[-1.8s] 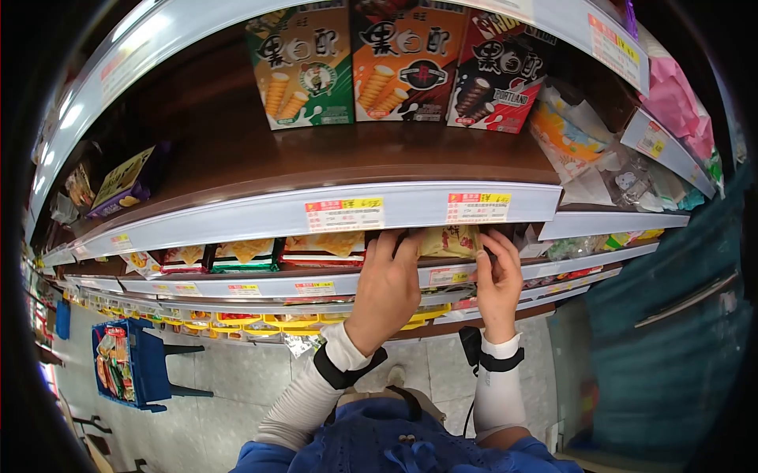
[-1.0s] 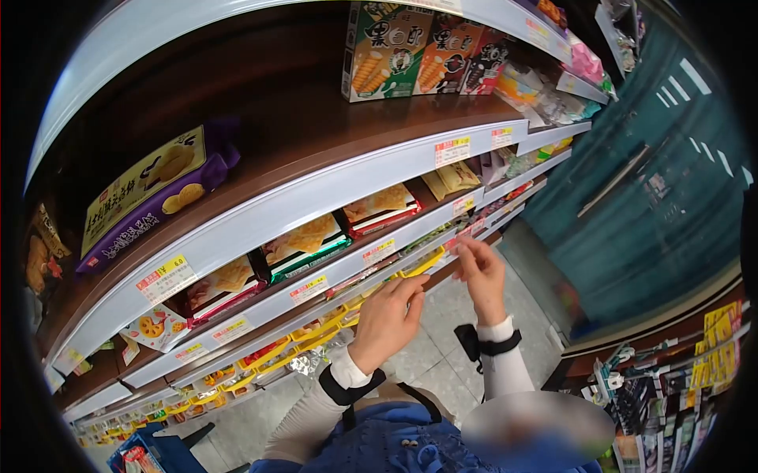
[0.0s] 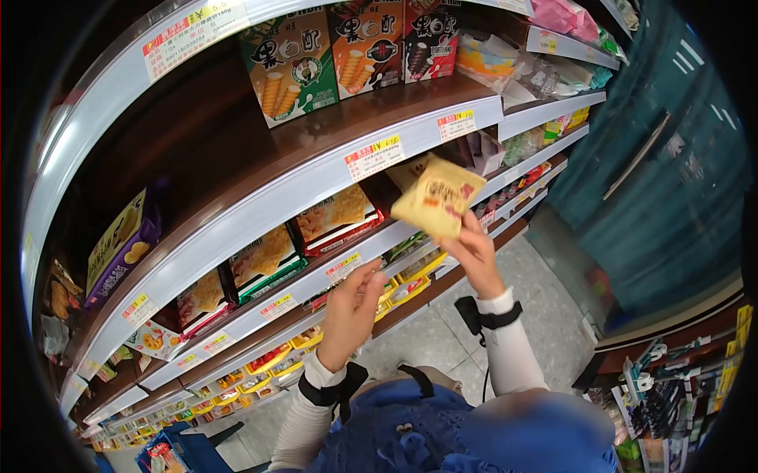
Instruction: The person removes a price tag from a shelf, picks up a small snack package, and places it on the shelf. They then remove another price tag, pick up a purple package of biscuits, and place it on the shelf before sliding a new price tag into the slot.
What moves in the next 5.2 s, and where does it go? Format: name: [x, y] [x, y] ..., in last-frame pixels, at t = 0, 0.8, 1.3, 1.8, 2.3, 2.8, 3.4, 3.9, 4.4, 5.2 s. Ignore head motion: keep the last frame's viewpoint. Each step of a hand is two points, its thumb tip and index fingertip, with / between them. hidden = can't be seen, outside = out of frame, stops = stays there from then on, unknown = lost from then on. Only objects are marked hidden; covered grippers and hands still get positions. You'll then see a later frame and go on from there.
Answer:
small yellow pastry packet: [437, 197] [441, 300] [428, 306] [436, 295] [439, 276] [435, 182] [425, 172] [423, 172] [426, 171] [418, 177]
left hand: [380, 281]/[378, 265] [433, 292]/[435, 279] [430, 291]/[432, 287] [426, 275]/[434, 275] [424, 254]/[436, 255] [426, 197]/[403, 175] [407, 187]/[397, 163] [405, 185]/[398, 163] [411, 188]/[397, 160] [405, 271]/[406, 241]
right hand: [443, 242]/[433, 235] [461, 295]/[459, 278] [450, 290]/[444, 281] [471, 270]/[460, 269] [462, 272]/[458, 256] [459, 177]/[462, 162] [449, 167]/[441, 158] [450, 164]/[442, 157] [453, 164]/[448, 158] [425, 254]/[420, 245]

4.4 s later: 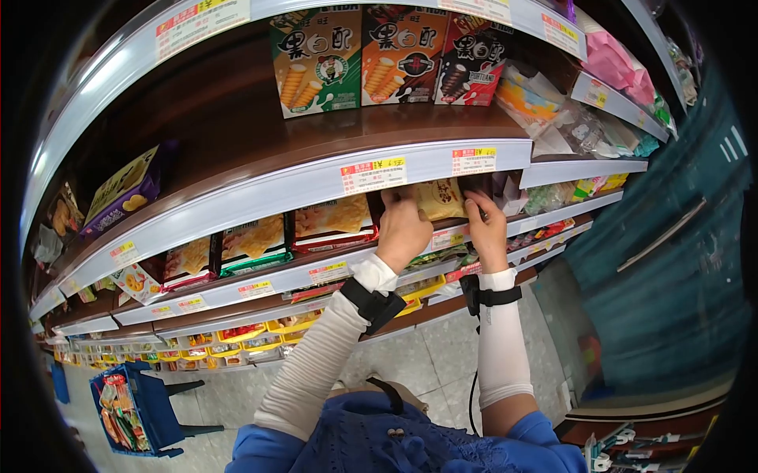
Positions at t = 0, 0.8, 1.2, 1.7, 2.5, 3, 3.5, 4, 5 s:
small yellow pastry packet: hidden [116, 287] [116, 287] [131, 282] [128, 293] [104, 287] [131, 340] [259, 340] [428, 307]
left hand: [417, 212]/[412, 180] [382, 295]/[392, 266] [185, 362]/[193, 347] [120, 280]/[120, 268] [118, 284]/[122, 277] [98, 301]/[98, 296] [127, 346]/[131, 339] [233, 350]/[243, 344] [404, 296]/[408, 283]
right hand: [469, 199]/[466, 191] [410, 283]/[409, 273] [227, 351]/[222, 341] [121, 325]/[124, 297] [108, 307]/[109, 286] [102, 330]/[91, 302] [135, 367]/[138, 349] [264, 363]/[266, 345] [467, 308]/[458, 301]

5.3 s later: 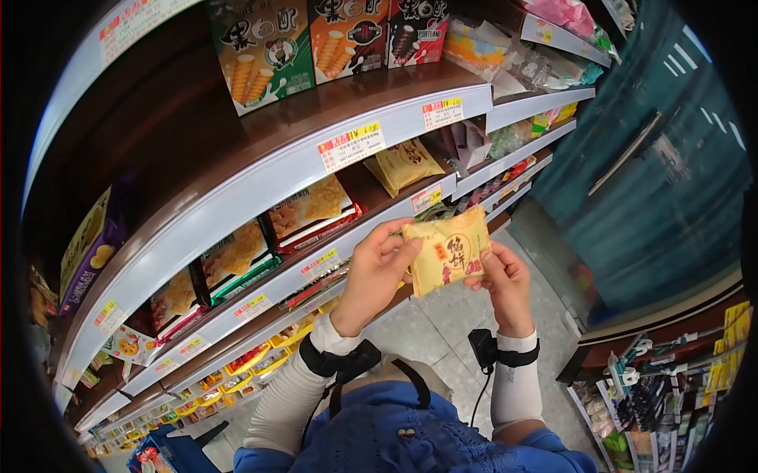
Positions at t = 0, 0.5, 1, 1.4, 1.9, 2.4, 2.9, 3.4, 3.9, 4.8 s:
small yellow pastry packet: [448, 251] [458, 223] [471, 225] [464, 203] [431, 153] hidden hidden hidden hidden hidden
left hand: [418, 243]/[415, 227] [429, 233]/[429, 228] [444, 220]/[443, 218] [441, 204]/[439, 202] [408, 161]/[394, 145] [389, 143]/[380, 137] [378, 138]/[372, 133] [384, 140]/[365, 138] [385, 141]/[368, 142] [399, 257]/[395, 222]
right hand: [486, 253]/[475, 242] [490, 229]/[482, 223] [494, 246]/[489, 244] [495, 220]/[482, 206] [469, 158]/[456, 146] [436, 132]/[428, 126] [414, 133]/[408, 124] [410, 137]/[402, 135] [418, 139]/[411, 133] [418, 253]/[415, 231]

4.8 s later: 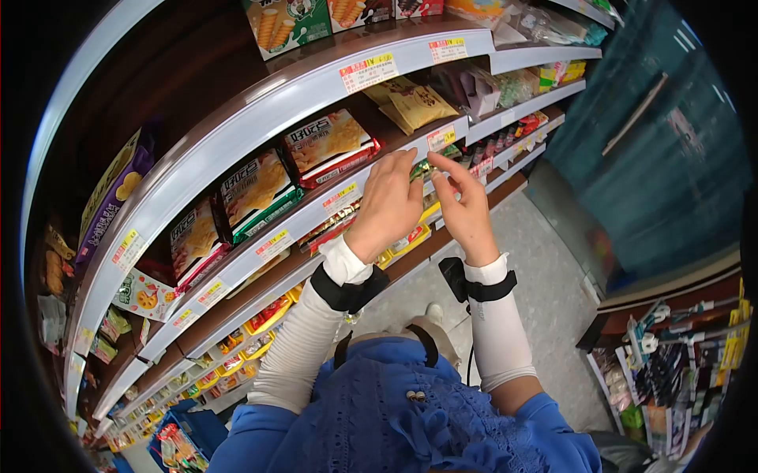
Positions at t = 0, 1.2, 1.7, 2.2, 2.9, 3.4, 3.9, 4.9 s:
loose paper price tag: hidden [142, 332] [142, 332] [148, 322] [147, 366] [165, 348] [159, 348] [154, 346]
left hand: [416, 181]/[411, 150] [201, 332]/[199, 321] [136, 329]/[133, 317] [150, 333]/[144, 320] [144, 367]/[145, 360] [152, 367]/[142, 359] [158, 353]/[148, 347] [158, 358]/[151, 353]
right hand: [434, 177]/[430, 158] [306, 317]/[298, 305] [207, 357]/[202, 348] [189, 356]/[187, 346] [165, 371]/[158, 358] [170, 356]/[168, 347] [163, 354]/[161, 347] [156, 347]/[156, 340]

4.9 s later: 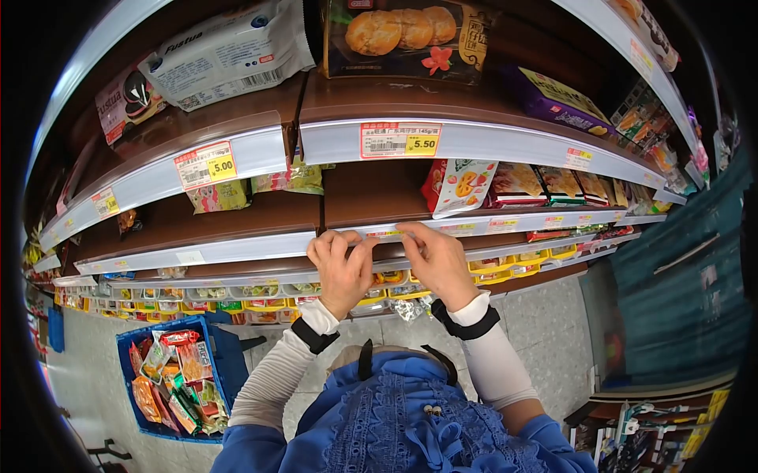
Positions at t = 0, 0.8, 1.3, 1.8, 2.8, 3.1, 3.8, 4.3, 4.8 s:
left hand: [363, 251]/[374, 240] [449, 205]/[434, 196] [436, 202]/[423, 202] [494, 250]/[496, 236] [590, 210]/[595, 193] [589, 206]/[595, 192] [599, 213]/[606, 197] [555, 207]/[559, 183] [564, 205]/[571, 185]
right hand: [406, 237]/[402, 229] [473, 258]/[470, 247] [479, 263]/[477, 253] [524, 265]/[522, 256] [604, 208]/[611, 196] [602, 208]/[605, 197] [608, 209]/[611, 200] [582, 219]/[584, 200] [583, 216]/[585, 199]

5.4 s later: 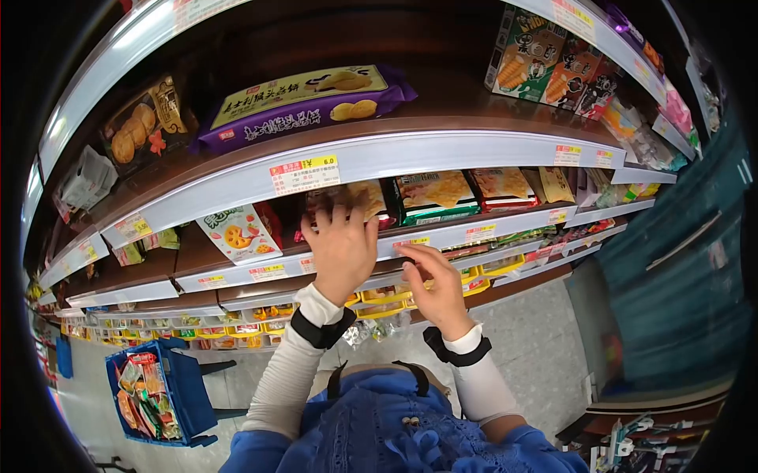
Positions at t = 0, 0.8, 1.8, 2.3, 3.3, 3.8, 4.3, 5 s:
left hand: [372, 221]/[362, 199] [414, 285]/[422, 265] [308, 286]/[313, 276] [408, 287]/[416, 276] [453, 243]/[468, 227] [453, 245]/[472, 227] [458, 248]/[472, 232] [455, 251]/[475, 233]
right hand: [409, 265]/[403, 249] [448, 282]/[444, 270] [382, 281]/[377, 267] [455, 272]/[454, 257] [504, 278]/[501, 269] [502, 266]/[497, 255] [504, 256]/[501, 244] [489, 243]/[482, 231]

